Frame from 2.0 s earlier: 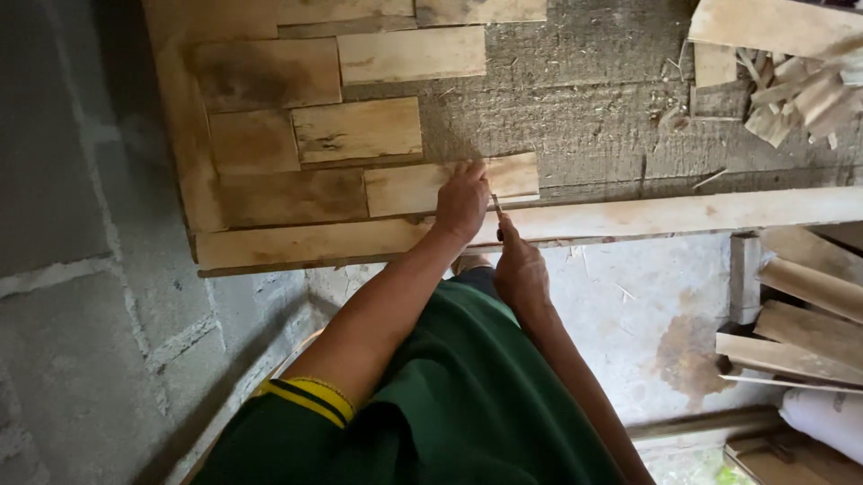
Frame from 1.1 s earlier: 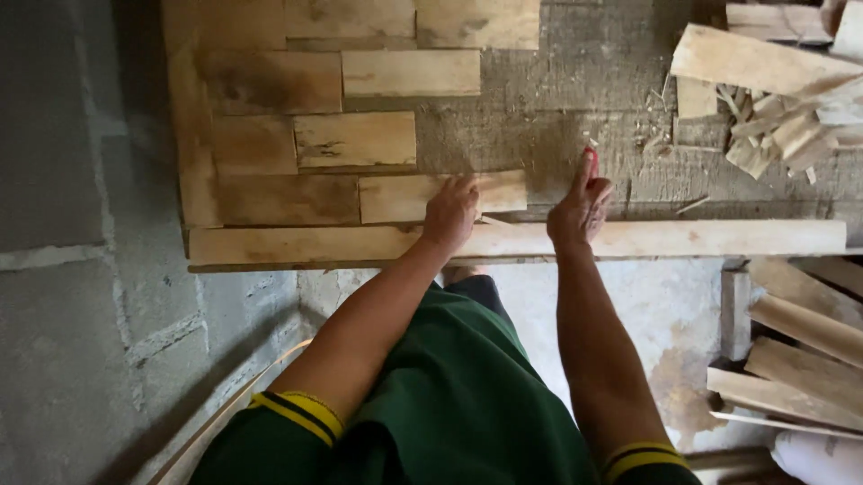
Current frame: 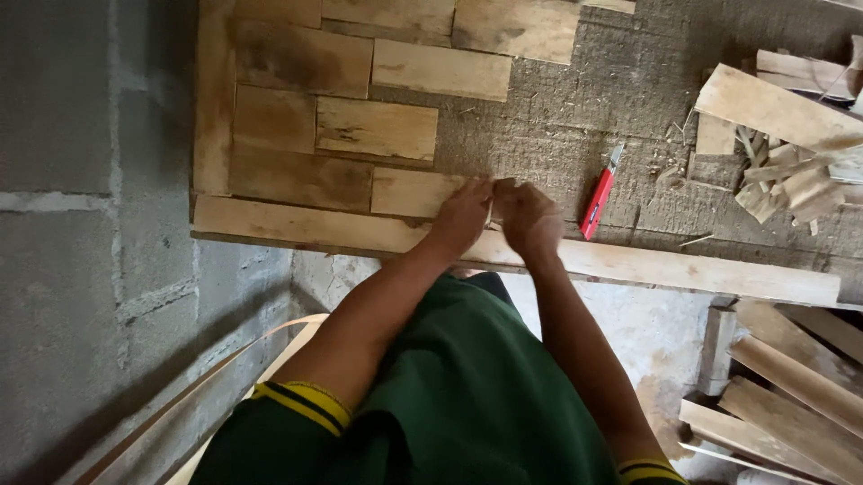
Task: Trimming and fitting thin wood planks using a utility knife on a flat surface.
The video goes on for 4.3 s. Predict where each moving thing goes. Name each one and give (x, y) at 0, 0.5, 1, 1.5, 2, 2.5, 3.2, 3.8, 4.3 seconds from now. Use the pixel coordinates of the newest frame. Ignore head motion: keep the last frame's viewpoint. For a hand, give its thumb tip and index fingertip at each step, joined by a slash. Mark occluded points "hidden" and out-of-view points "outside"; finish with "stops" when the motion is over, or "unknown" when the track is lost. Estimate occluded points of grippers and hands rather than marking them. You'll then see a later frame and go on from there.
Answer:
square wood offcut: (504, 197) (507, 193) (536, 182) (672, 68) stops
small wood sliver: (500, 228) (500, 228) (500, 228) (502, 225) (525, 204) (585, 156) stops
left hand: (486, 210)/(490, 189) (483, 212)/(486, 196) (481, 210)/(489, 189) (481, 211)/(488, 189) (475, 204)/(483, 184) (386, 200)/(382, 178) (280, 182)/(217, 167) (258, 181)/(228, 167) (246, 187)/(233, 175)
right hand: (508, 197)/(513, 204) (519, 188)/(520, 193) (554, 167)/(565, 168) (506, 232)/(510, 224) (550, 214)/(540, 203) (482, 215)/(475, 173) (472, 213)/(464, 178) (443, 187)/(448, 180) (373, 186)/(382, 187)

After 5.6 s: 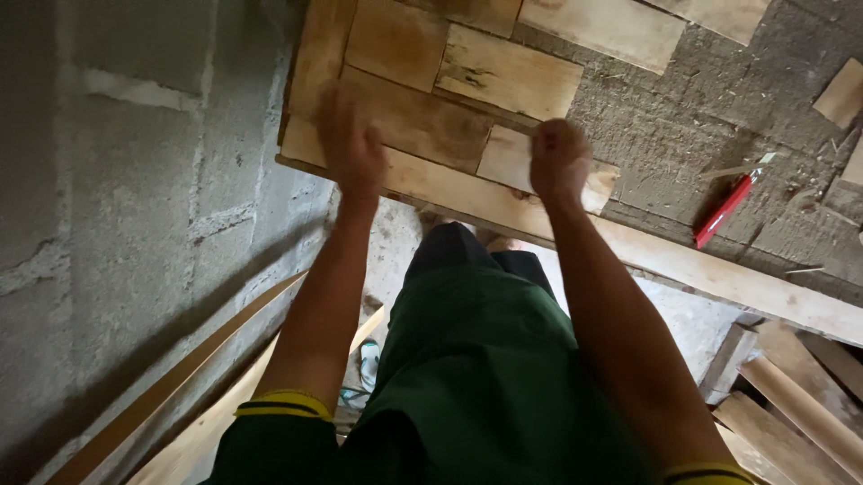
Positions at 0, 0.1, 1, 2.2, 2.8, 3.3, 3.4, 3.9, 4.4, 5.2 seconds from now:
left hand: (372, 120)/(351, 92) (393, 123)/(385, 95) (481, 141)/(467, 96) stops
right hand: (534, 134)/(537, 139) (553, 128)/(553, 128) (556, 133)/(553, 132) (565, 111)/(571, 119) (558, 107)/(566, 121) (556, 109)/(565, 126) (558, 110)/(565, 125) (556, 113)/(561, 118) (550, 129)/(561, 135) (580, 141)/(586, 135)

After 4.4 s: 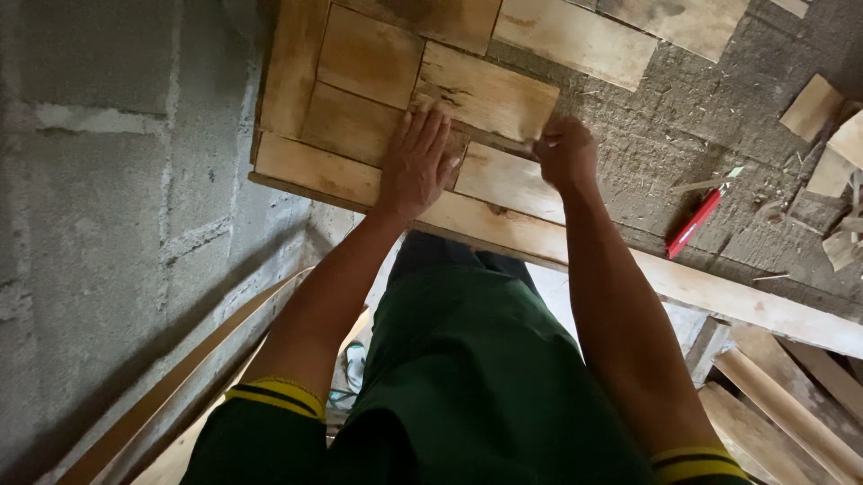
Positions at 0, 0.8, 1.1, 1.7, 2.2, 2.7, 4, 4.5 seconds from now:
left hand: (458, 155)/(445, 113) (458, 158)/(447, 115) (471, 172)/(448, 116) (473, 177)/(450, 117) (476, 181)/(452, 119) (476, 183)/(453, 119) (496, 245)/(501, 207) (495, 245)/(502, 204)
right hand: (534, 141)/(546, 147) (564, 153)/(571, 147) (612, 196)/(613, 195) (592, 206)/(595, 202) stops

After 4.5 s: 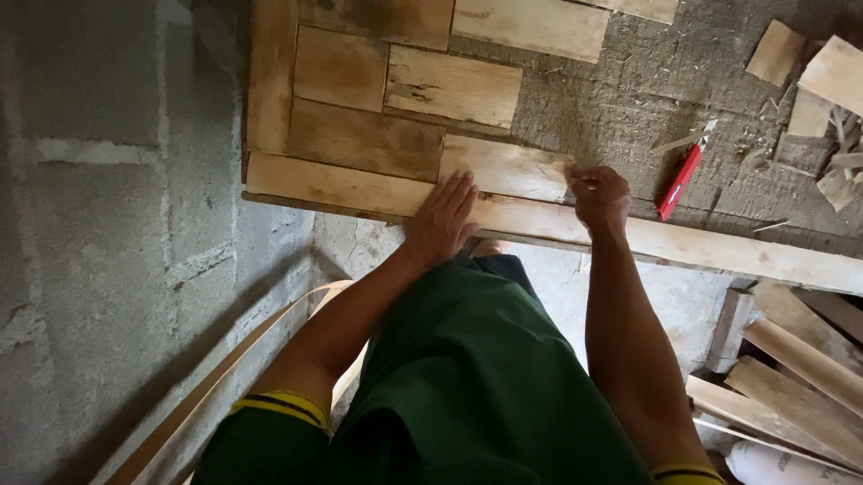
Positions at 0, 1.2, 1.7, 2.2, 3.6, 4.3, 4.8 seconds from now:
red utility knife: (682, 176) (682, 176) (701, 148) (822, 151) (735, 142) (833, 134) (838, 101)
narrow split wood strip: hidden hidden outside outside (694, 58) (664, 75) (675, 117)
long tan wood plank: (833, 74) (833, 74) (833, 74) (833, 74) (833, 74) (833, 74) outside
left hand: (476, 227)/(475, 186) (455, 212)/(439, 169) (568, 202)/(562, 163) (683, 185)/(676, 142) (653, 143)/(651, 138) (633, 141)/(628, 135) (635, 165)/(629, 159)
right hand: (570, 179)/(576, 176) (628, 176)/(643, 169) (680, 162)/(712, 152) (800, 154)/(810, 151) (729, 145)/(732, 140) (826, 137)/(835, 125) (838, 99)/outside

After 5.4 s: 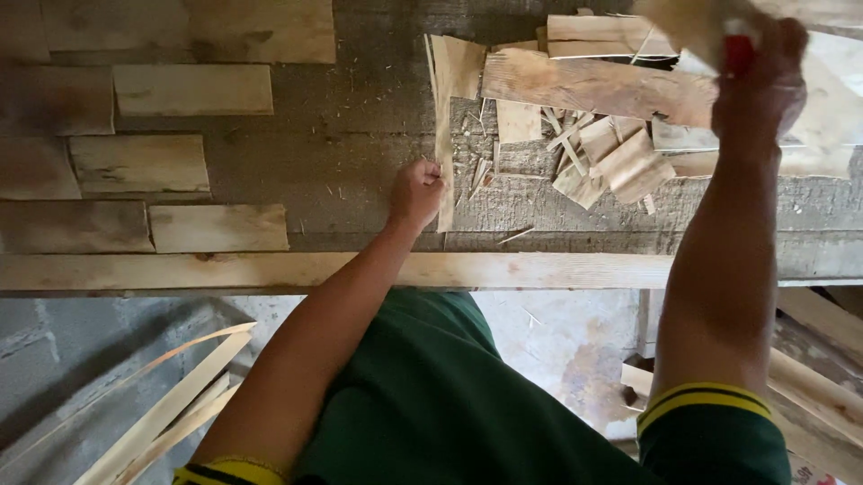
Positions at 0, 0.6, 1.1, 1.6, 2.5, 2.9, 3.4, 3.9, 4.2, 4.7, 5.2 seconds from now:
red utility knife: (738, 53) (617, 148) (725, 77) (612, 103) (613, 127) (607, 180) (588, 176) (587, 163) (719, 177) (746, 187) (739, 187)
narrow split wood strip: (442, 132) (440, 135) (447, 133) (444, 135) (436, 134) (446, 129) (514, 89) (599, 116) stops
long tan wood plank: (708, 30) (801, 76) stops
reddish-brown wood plank: (614, 88) (614, 88) (614, 88) (614, 88) (676, 121) (667, 155) (658, 140) (643, 136) (620, 163) stops
short curled wood piece: (634, 167) (651, 156) (686, 106) (692, 186) (692, 186) (692, 186) (692, 186) (692, 186) (688, 181) (654, 162) (654, 162)
slim pale wood plank: (789, 162) (789, 162) (789, 162) (789, 162) (789, 162) (789, 162) (789, 162) (789, 162) (789, 162) (789, 162) (845, 174)
left hand: (441, 180)/(437, 175) (441, 183)/(437, 180) (447, 182)/(442, 177) (446, 183)/(441, 181) (440, 184)/(436, 182) (445, 181)/(441, 178) (474, 145)/(480, 144) (476, 116)/(476, 114) (462, 201)/(443, 169) (475, 230)/(483, 179) (478, 215)/(487, 170)
right hand: (738, 60)/(746, 48) (600, 155)/(628, 133) (736, 87)/(715, 82) (608, 122)/(612, 99) (610, 138)/(632, 103) (604, 177)/(615, 147) (595, 179)/(588, 146) (588, 176)/(600, 132) (694, 179)/(714, 172) (721, 176)/(734, 188) (713, 174)/(725, 173)

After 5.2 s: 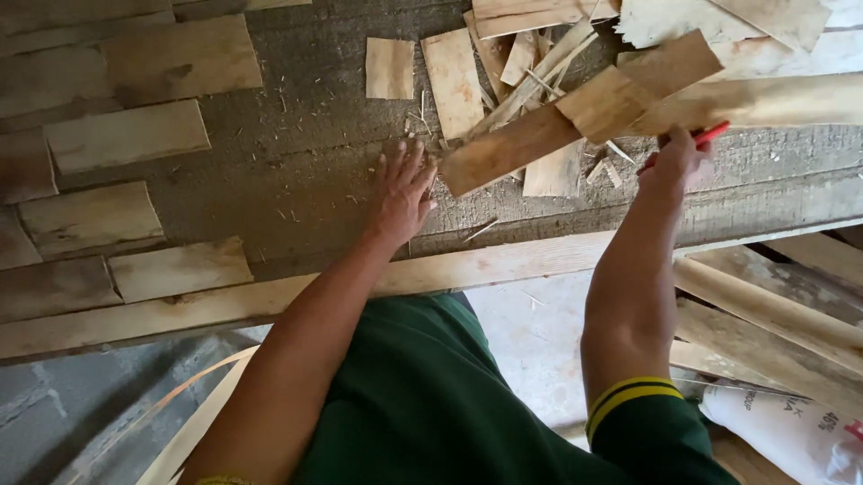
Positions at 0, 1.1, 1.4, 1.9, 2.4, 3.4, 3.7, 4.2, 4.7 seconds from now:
red utility knife: (708, 135) outside outside (619, 36) outside (720, 163) (753, 235) (467, 206) (425, 197)
long tan wood plank: (778, 18) outside outside (655, 91) (618, 188) stops
wide pale wood plank: (742, 30) (742, 30) (742, 30) (742, 30) (734, 6) outside (634, 45) (145, 184) outside
left hand: (435, 207)/(436, 160) (422, 229)/(430, 162) (424, 231)/(432, 160) (424, 235)/(431, 164) (423, 238)/(433, 167) (429, 212)/(437, 166) (428, 187)/(419, 186) (285, 193)/(297, 199) (61, 287)/(82, 284)
right hand: (678, 125)/(692, 122) outside outside (619, 39)/(629, 49) (616, 28)/outside outside (771, 192)/(756, 205) (449, 199)/(447, 201) (438, 201)/(419, 177)

